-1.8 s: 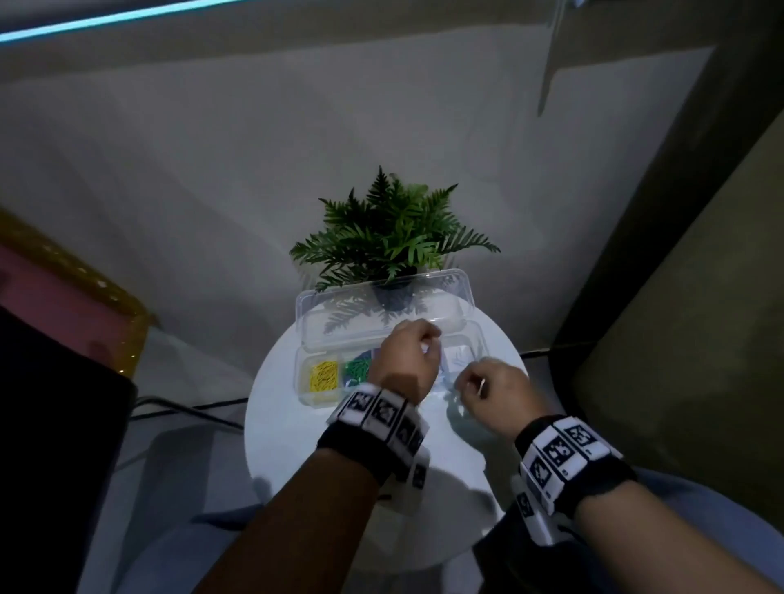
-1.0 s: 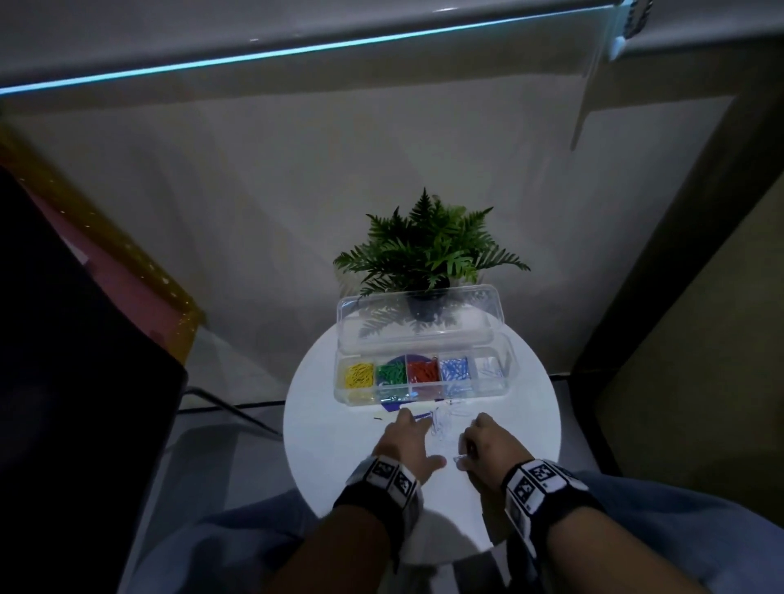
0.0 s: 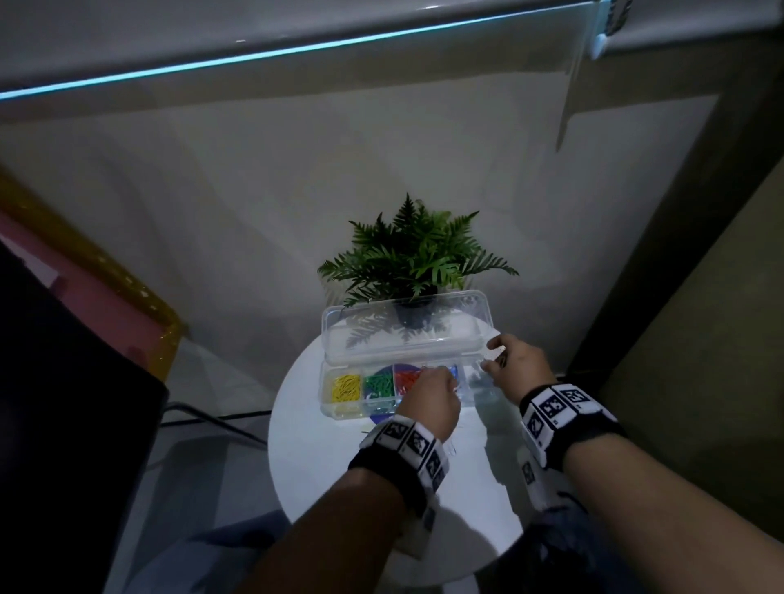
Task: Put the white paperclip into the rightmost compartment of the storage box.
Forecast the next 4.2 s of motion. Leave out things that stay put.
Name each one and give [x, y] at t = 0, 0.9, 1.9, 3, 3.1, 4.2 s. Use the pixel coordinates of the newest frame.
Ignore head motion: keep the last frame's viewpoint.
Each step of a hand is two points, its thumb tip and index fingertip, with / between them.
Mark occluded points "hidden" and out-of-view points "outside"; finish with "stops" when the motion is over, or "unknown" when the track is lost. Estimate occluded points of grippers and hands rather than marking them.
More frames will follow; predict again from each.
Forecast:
left hand: [447, 390]/[452, 387] [400, 417]/[410, 415] [420, 448]/[424, 446] [468, 357]/[470, 348] [469, 357]/[473, 344] [423, 449]/[424, 414]
right hand: [483, 361]/[487, 353] [453, 400]/[444, 399] [461, 437]/[457, 439] [490, 349]/[484, 351] [492, 354]/[480, 350] [441, 434]/[440, 421]

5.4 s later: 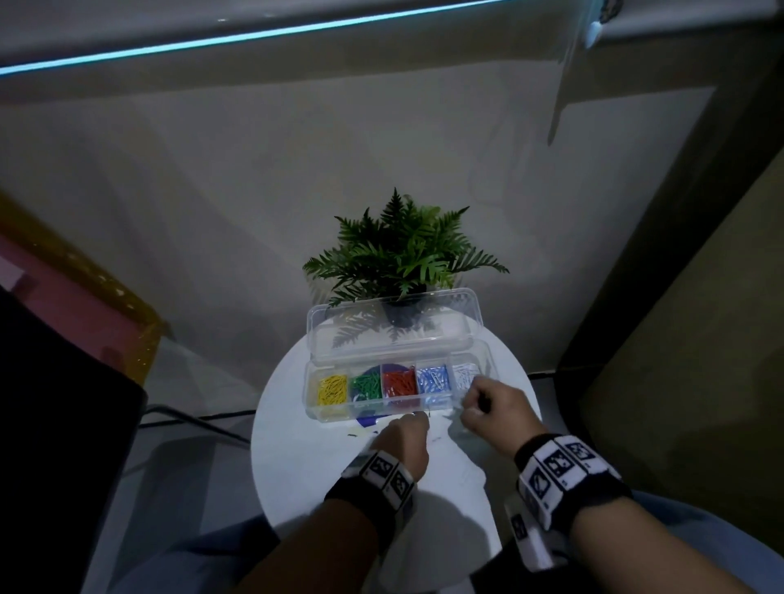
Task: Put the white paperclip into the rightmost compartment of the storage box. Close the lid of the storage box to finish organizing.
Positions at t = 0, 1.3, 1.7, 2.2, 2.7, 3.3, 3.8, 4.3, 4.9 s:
clear plastic storage box with hinged lid: [398, 359] [398, 359] [398, 359] [398, 355] [400, 367] [403, 385] [399, 384] [393, 376] [395, 375]
white paperclip: hidden [455, 441] [484, 353] hidden hidden hidden hidden hidden hidden
left hand: [414, 434]/[425, 421] [380, 398]/[389, 388] [348, 420]/[358, 406] [339, 327]/[308, 310] [314, 354]/[296, 309] [309, 347]/[300, 334] [347, 396]/[341, 378] [330, 428]/[322, 392] [335, 419]/[321, 384]
right hand: [468, 417]/[471, 415] [457, 437]/[458, 447] [469, 348]/[467, 344] [459, 325]/[483, 288] [479, 332]/[492, 309] [484, 346]/[491, 316] [432, 391]/[427, 391] [430, 398]/[432, 394] [446, 377]/[447, 383]

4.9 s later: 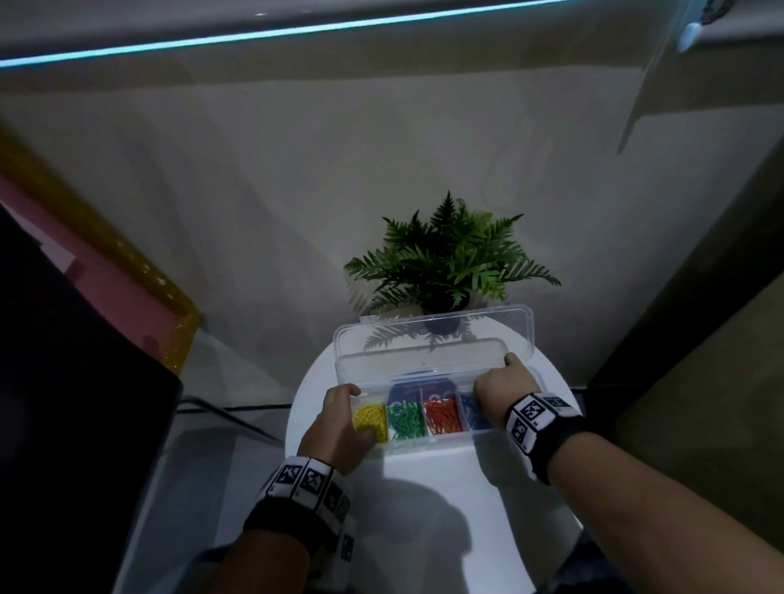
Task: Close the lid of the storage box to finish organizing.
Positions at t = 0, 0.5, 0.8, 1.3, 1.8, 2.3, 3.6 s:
clear plastic storage box with hinged lid: [435, 385] [434, 384] [435, 383] [442, 385] [442, 388] [444, 411] [442, 405]
white paperclip: hidden [476, 396] [536, 379] hidden hidden hidden hidden
left hand: [373, 426]/[359, 389] [372, 425]/[358, 386] [372, 424]/[356, 386] [360, 340]/[347, 290] [343, 348]/[354, 338] [346, 433]/[368, 403] [369, 429]/[381, 390]
right hand: [490, 391]/[489, 397] [485, 395]/[478, 393] [519, 383]/[510, 383] [516, 351]/[524, 304] [506, 347]/[508, 321] [530, 447]/[528, 420] [507, 430]/[498, 380]

